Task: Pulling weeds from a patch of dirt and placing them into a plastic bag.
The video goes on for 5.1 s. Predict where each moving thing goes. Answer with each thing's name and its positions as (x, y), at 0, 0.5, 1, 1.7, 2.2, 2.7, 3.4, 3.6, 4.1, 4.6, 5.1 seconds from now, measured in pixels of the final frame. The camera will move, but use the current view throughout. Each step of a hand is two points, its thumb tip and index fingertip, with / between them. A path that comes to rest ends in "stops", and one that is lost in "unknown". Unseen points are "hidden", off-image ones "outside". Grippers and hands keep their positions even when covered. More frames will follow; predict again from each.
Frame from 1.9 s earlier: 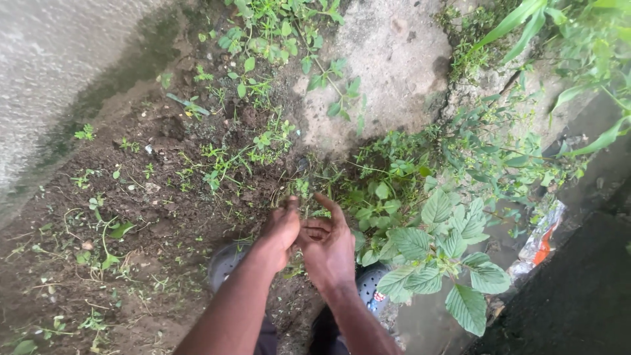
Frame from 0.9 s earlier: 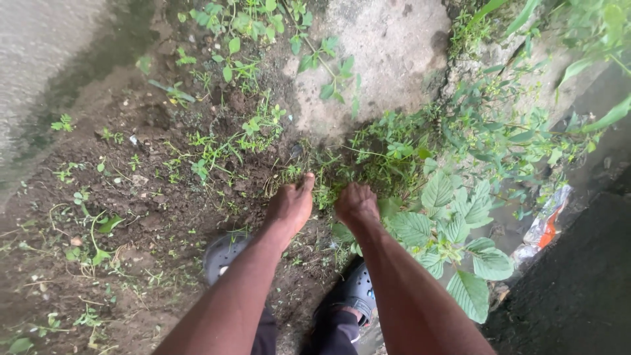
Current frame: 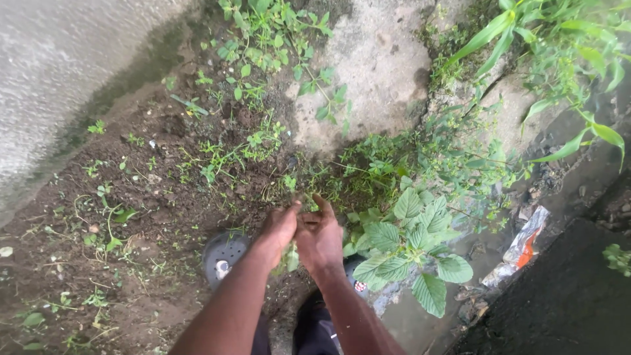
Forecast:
bunch of weeds with roots: (294, 229) (275, 217) (291, 217) (306, 222) (280, 230) (284, 197) (271, 204) (265, 196) (277, 183) (249, 183) (204, 174)
left hand: (298, 204)/(303, 223) (268, 186)/(273, 194) (291, 186)/(294, 199) (311, 176)/(317, 197) (281, 201)/(279, 211) (291, 169)/(284, 175) (276, 173)/(283, 189) (264, 168)/(271, 190) (282, 154)/(284, 161) (252, 127)/(263, 139) (197, 140)/(208, 159)
right hand: (304, 221)/(315, 196) (333, 179)/(332, 209) (322, 199)/(325, 212) (301, 203)/(306, 212) (307, 209)/(327, 209) (311, 198)/(311, 213) (286, 192)/(290, 189) (312, 173)/(338, 173) (319, 170)/(319, 178) (253, 144)/(256, 141) (254, 139)/(283, 115)

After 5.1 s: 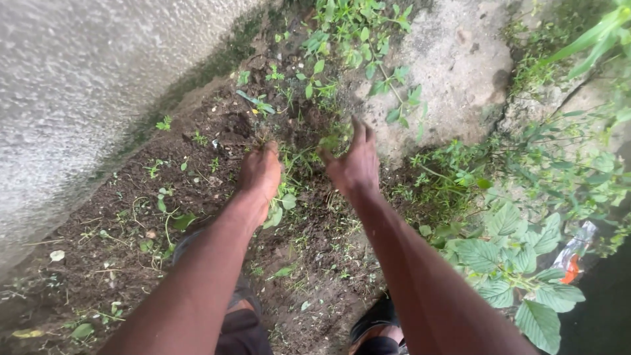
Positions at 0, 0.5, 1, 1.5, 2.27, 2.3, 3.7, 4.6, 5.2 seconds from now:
bunch of weeds with roots: (274, 185) (277, 179) (281, 174) (294, 171) (306, 179) (306, 178) (243, 154) (231, 158) (271, 176)
small-leaved weed tuft: (335, 138) (330, 127) (343, 123) (377, 85) (343, 99) (341, 98) hidden hidden hidden
left hand: (268, 147)/(279, 168) (275, 142)/(276, 170) (280, 140)/(284, 166) (290, 138)/(297, 166) (298, 136)/(318, 151) (298, 136)/(318, 149) (241, 123)/(230, 133) (232, 133)/(242, 151) (242, 100)/(276, 115)
right hand: (325, 148)/(355, 123) (331, 134)/(329, 143) (343, 122)/(342, 124) (351, 96)/(356, 96) (319, 105)/(318, 107) (317, 106)/(316, 109) (259, 195)/(252, 145) (294, 148)/(272, 156) (273, 131)/(265, 122)

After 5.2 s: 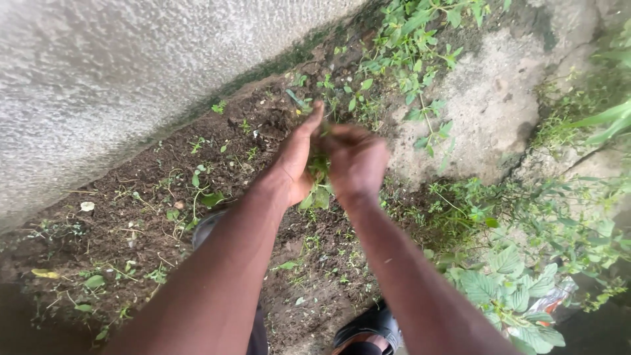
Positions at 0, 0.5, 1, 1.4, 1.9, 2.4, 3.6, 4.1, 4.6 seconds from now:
bunch of weeds with roots: (315, 177) (297, 168) (301, 164) (301, 162) (319, 175) (303, 164) (284, 157) (272, 150) (234, 201)
left hand: (310, 106)/(329, 123) (306, 144)/(305, 154) (318, 144)/(298, 147) (317, 145)/(292, 144) (311, 110)/(334, 136) (307, 133)/(313, 141) (271, 119)/(285, 138) (266, 112)/(290, 130) (205, 161)/(224, 159)
right hand: (327, 138)/(322, 129) (339, 178)/(339, 151) (342, 156)/(336, 157) (372, 123)/(373, 122) (330, 144)/(319, 139) (330, 119)/(327, 122) (301, 79)/(301, 83) (278, 148)/(278, 136) (234, 157)/(230, 151)

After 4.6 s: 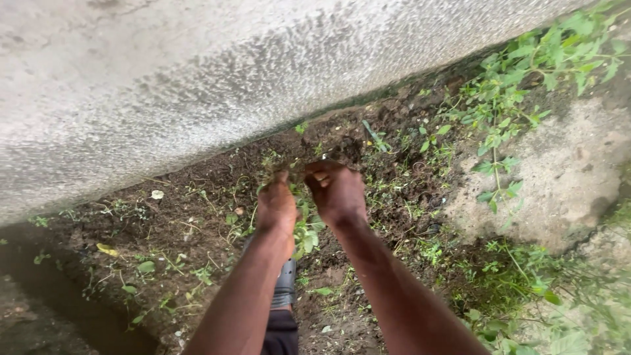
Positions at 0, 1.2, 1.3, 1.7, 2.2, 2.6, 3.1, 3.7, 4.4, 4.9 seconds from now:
bunch of weeds with roots: (299, 219) (272, 211) (290, 214) (393, 218) (502, 263) (514, 315) (476, 305) (502, 266) (497, 277) (489, 278)
bushy green weed clump: (521, 271) (521, 271) (521, 271) (521, 271) (521, 271) (521, 271) (521, 271) (531, 266) (511, 257) (514, 263)
left hand: (283, 176)/(295, 176) (253, 169)/(258, 173) (271, 161)/(274, 168) (396, 161)/(409, 183) (506, 195)/(510, 237) (518, 251)/(513, 288) (485, 263)/(497, 274) (542, 245)/(505, 258) (542, 254)/(496, 241) (529, 256)/(484, 250)
right hand: (308, 177)/(304, 169) (290, 160)/(287, 163) (304, 165)/(307, 175) (417, 199)/(407, 188) (568, 229)/(552, 217) (566, 280)/(554, 272) (497, 305)/(483, 285) (519, 301)/(520, 290) (483, 278)/(485, 279) (488, 279)/(485, 292)

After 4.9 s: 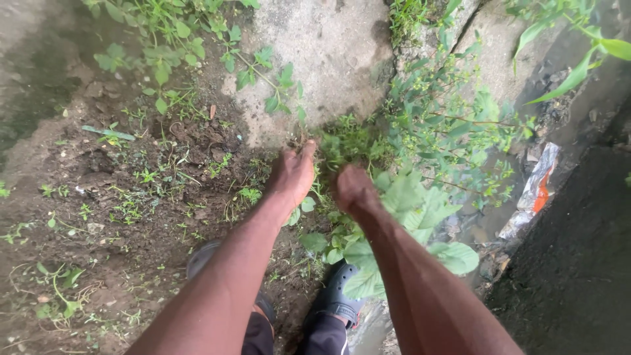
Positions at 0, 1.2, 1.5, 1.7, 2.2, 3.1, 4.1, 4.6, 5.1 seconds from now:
bunch of weeds with roots: (304, 187) (296, 199) (292, 193) (292, 189) (294, 192) (301, 211) (299, 170) (293, 186) (304, 197)
bushy green weed clump: (347, 146) (312, 208) (308, 205) (309, 203) (309, 205) hidden hidden hidden hidden
left hand: (309, 145)/(294, 162) (300, 155)/(286, 178) (300, 151)/(273, 158) (298, 147)/(272, 156) (299, 147)/(275, 160) (299, 171)/(314, 184) (314, 131)/(280, 128) (301, 136)/(279, 149) (301, 156)/(282, 162)
right hand: (331, 179)/(340, 192) (334, 157)/(332, 109) (322, 158)/(338, 119) (328, 161)/(316, 122) (325, 142)/(322, 160) (327, 180)/(299, 197) (338, 134)/(345, 137) (315, 150)/(313, 162) (337, 179)/(328, 154)

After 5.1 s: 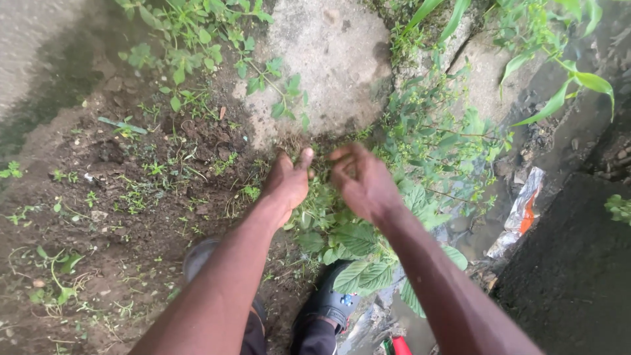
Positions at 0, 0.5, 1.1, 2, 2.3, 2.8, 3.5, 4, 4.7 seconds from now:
bunch of weeds with roots: (308, 195) (310, 199) (322, 199) (329, 203) (335, 207) (335, 211) (328, 211) (306, 209) (322, 200)
large broad-leaved plant: (385, 251) (385, 251) (373, 261) (352, 262) (350, 265) (294, 325) (518, 297) (395, 253) (433, 237)
left hand: (308, 156)/(288, 161) (320, 156)/(293, 155) (333, 158)/(304, 159) (357, 177)/(330, 160) (364, 180)/(335, 163) (354, 182)/(335, 173) (356, 173)/(331, 160) (334, 206)/(308, 206) (357, 189)/(340, 184)
right hand: (340, 178)/(333, 155) (358, 183)/(369, 143) (347, 215)/(360, 226) (352, 213)/(358, 219) (351, 212)/(354, 222) (280, 226)/(279, 238) (384, 179)/(372, 166) (384, 176)/(372, 180) (352, 209)/(363, 201)

